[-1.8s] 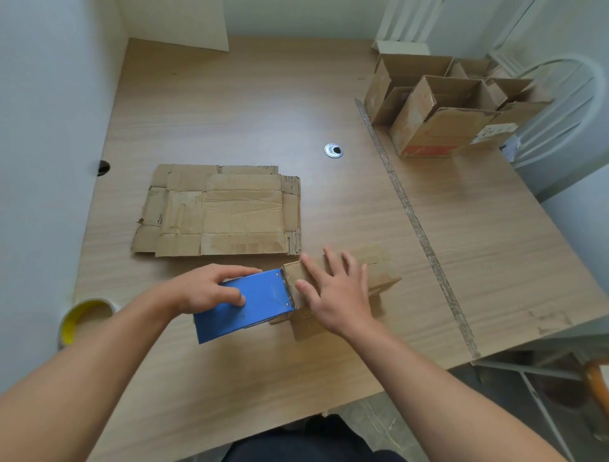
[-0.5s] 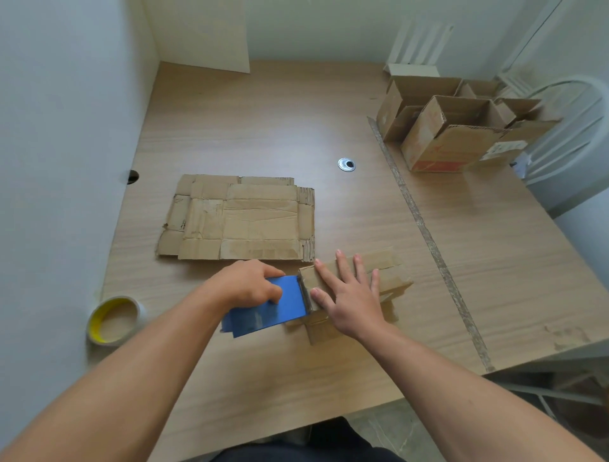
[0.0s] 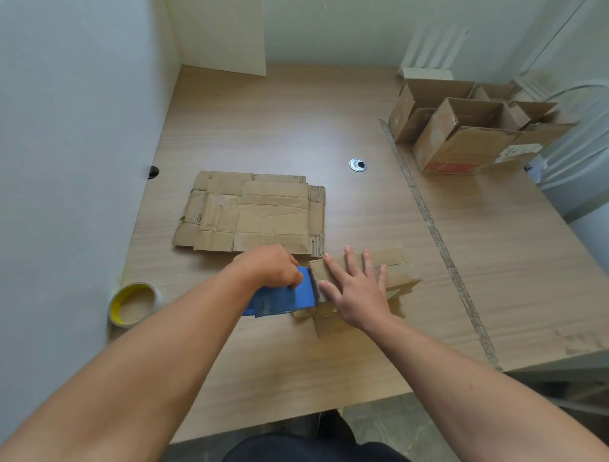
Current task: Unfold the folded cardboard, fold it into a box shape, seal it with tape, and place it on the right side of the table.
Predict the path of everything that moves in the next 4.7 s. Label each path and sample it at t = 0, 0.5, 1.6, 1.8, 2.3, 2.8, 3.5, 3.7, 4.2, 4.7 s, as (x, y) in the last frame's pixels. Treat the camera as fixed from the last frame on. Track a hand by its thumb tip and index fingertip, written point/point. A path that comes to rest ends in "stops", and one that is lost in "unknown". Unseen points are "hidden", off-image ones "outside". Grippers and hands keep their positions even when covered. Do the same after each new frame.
small cardboard box with white label: (360, 286) (354, 287) (376, 265) stops
blue tape dispenser: (276, 295) (266, 295) (311, 278) (312, 279) (318, 279) (307, 286) (313, 291) (313, 291) (335, 291) (335, 290)
left hand: (293, 282)/(300, 266) (275, 281)/(283, 256) (308, 298)/(328, 269) (307, 300)/(330, 272) (310, 299)/(336, 269) (295, 290)/(318, 257) (321, 284)/(342, 264) (319, 283)/(342, 264) (345, 285)/(363, 270) (346, 285)/(363, 270)
right hand: (321, 279)/(326, 252) (319, 281)/(322, 253) (375, 285)/(371, 263) (366, 277)/(370, 247) (357, 272)/(358, 278) (409, 279)/(406, 290) (402, 309)/(401, 323) (400, 307)/(396, 318) (405, 307)/(397, 323) (403, 314)/(399, 322)

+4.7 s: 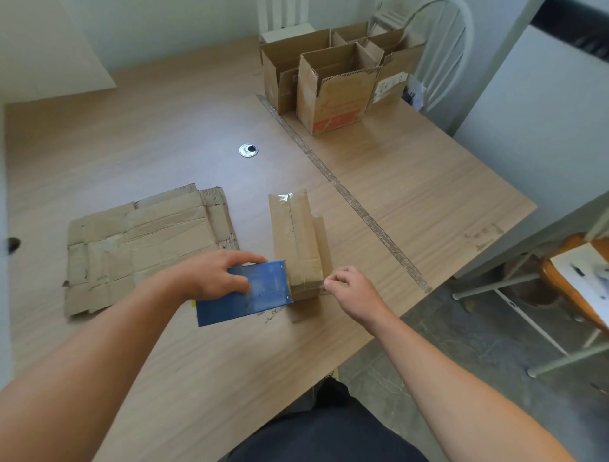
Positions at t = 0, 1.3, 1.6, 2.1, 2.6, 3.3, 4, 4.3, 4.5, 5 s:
small cardboard box with white label: (296, 244) (295, 239) (294, 238) (292, 237) (289, 238) (287, 241) (297, 242) (296, 235) (308, 227) (313, 223)
blue tape dispenser: (243, 293) (225, 301) (203, 301) (226, 284) (236, 272) (212, 277) (226, 263) (228, 267) (221, 272) (222, 286)
left hand: (248, 286)/(268, 260) (229, 293)/(251, 264) (212, 291)/(232, 263) (232, 269)/(250, 243) (245, 257)/(253, 236) (211, 265)/(216, 234) (224, 254)/(223, 221) (223, 259)/(218, 226) (214, 264)/(206, 232) (216, 280)/(203, 247)
right hand: (324, 283)/(324, 292) (309, 275)/(297, 256) (309, 276)/(298, 256) (309, 277)/(297, 255) (296, 277)/(292, 258) (292, 276)/(290, 239) (309, 275)/(302, 237) (315, 255)/(289, 223) (336, 232)/(299, 218) (270, 250)/(279, 223)

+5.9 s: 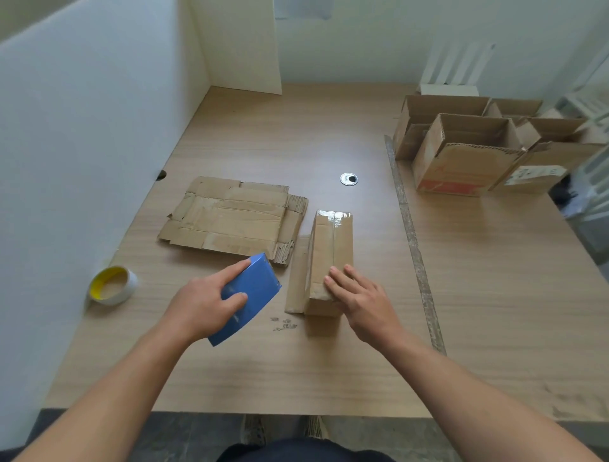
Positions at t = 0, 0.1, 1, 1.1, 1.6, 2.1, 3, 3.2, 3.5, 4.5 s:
small cardboard box with white label: (329, 262) (328, 263) (345, 254) (345, 254) (345, 254) (345, 254) (345, 254) (345, 254) (345, 254) (325, 244)
blue tape dispenser: (243, 297) (249, 299) (278, 291) (281, 290) (288, 291) (275, 293) (262, 290) stops
left hand: (241, 290)/(248, 256) (249, 293)/(256, 258) (268, 312)/(291, 273) (271, 310)/(292, 272) (275, 300)/(303, 262) (284, 286)/(310, 268) (274, 283)/(294, 261) stops
right hand: (342, 312)/(325, 280) (335, 309)/(323, 278) (314, 267)/(308, 245) (314, 268)/(306, 263) (327, 271)/(338, 279) (369, 298)/(373, 310) (344, 294)/(353, 303) (337, 299)/(343, 309) (335, 299)/(346, 305) (334, 295)/(323, 271)

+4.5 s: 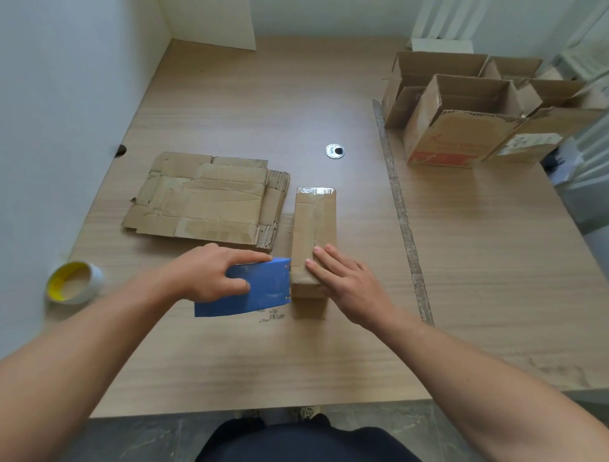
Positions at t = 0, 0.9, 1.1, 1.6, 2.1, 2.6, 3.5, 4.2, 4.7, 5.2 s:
small cardboard box with white label: (313, 242) (293, 231) (300, 231) (306, 248) (304, 259) (291, 260) (217, 284) (257, 294) (283, 290) (294, 289)
blue tape dispenser: (243, 288) (248, 275) (252, 277) (252, 277) (255, 272) (227, 282) (181, 294) stops
left hand: (252, 282)/(277, 256) (257, 258)/(279, 234) (264, 259)/(281, 238) (269, 260)/(281, 248) (274, 258)/(286, 243) (231, 272)/(242, 243) (201, 306)/(197, 267) (234, 292)/(218, 270) (239, 286)/(219, 266) (240, 286)/(221, 265)
right hand: (323, 284)/(310, 259) (313, 279)/(310, 258) (306, 277)/(306, 260) (306, 277)/(307, 255) (308, 278)/(310, 259) (304, 289)/(306, 262) (237, 310)/(251, 284) (319, 271)/(331, 242) (334, 281)/(333, 265) (338, 288)/(343, 274)

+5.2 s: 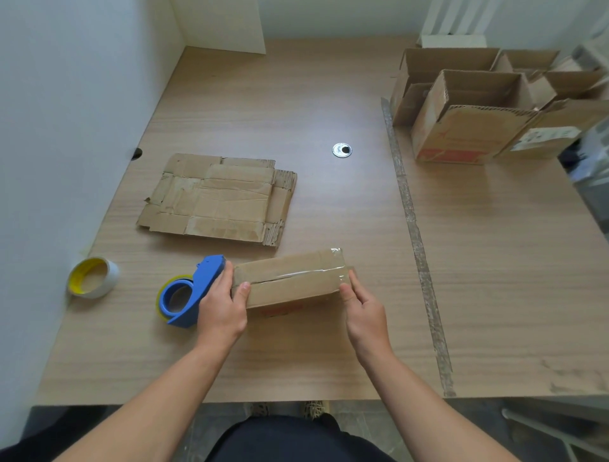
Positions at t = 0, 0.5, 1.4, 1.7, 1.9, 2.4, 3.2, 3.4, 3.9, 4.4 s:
small cardboard box with white label: (290, 281) (291, 279) (299, 273) (298, 273) (295, 270) (301, 274) (308, 275) (307, 275) (316, 271) (323, 263)
left hand: (245, 281)/(227, 261) (250, 281)/(230, 261) (256, 269)/(250, 261) (256, 267)/(248, 257) (255, 262)/(243, 251) (284, 271)/(254, 267) (258, 270)/(267, 270) (255, 271)/(265, 270) (277, 287)/(265, 261) (270, 252)/(265, 240)
right hand: (341, 284)/(347, 271) (345, 268)/(348, 261) (335, 242)/(335, 246) (338, 240)/(337, 249) (339, 237)/(336, 246) (342, 263)/(347, 254) (351, 257)/(349, 265) (359, 261)/(351, 257) (375, 258)/(362, 262) (367, 247)/(370, 243)

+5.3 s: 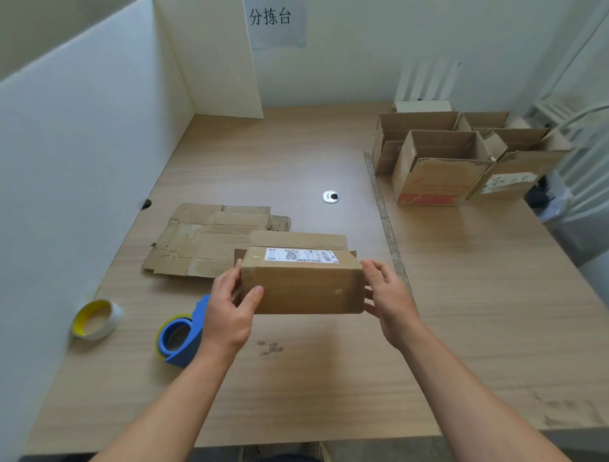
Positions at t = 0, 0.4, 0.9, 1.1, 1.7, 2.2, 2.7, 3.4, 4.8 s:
small cardboard box with white label: (303, 274) (303, 266) (316, 297) (314, 290) (317, 317) (313, 312) (313, 309) (310, 308) (301, 295)
left hand: (258, 289)/(244, 261) (268, 283)/(254, 255) (281, 293)/(271, 273) (278, 296)/(273, 281) (287, 312)/(282, 290) (277, 288)/(275, 280) (270, 313)/(257, 286) (270, 306)/(255, 281) (255, 296)/(252, 289)
right hand: (363, 260)/(357, 263) (357, 282)/(354, 267) (363, 278)/(369, 260) (362, 286)/(370, 265) (357, 309)/(368, 279) (356, 305)/(363, 282) (353, 309)/(363, 278) (349, 302)/(361, 276) (327, 312)/(353, 273)

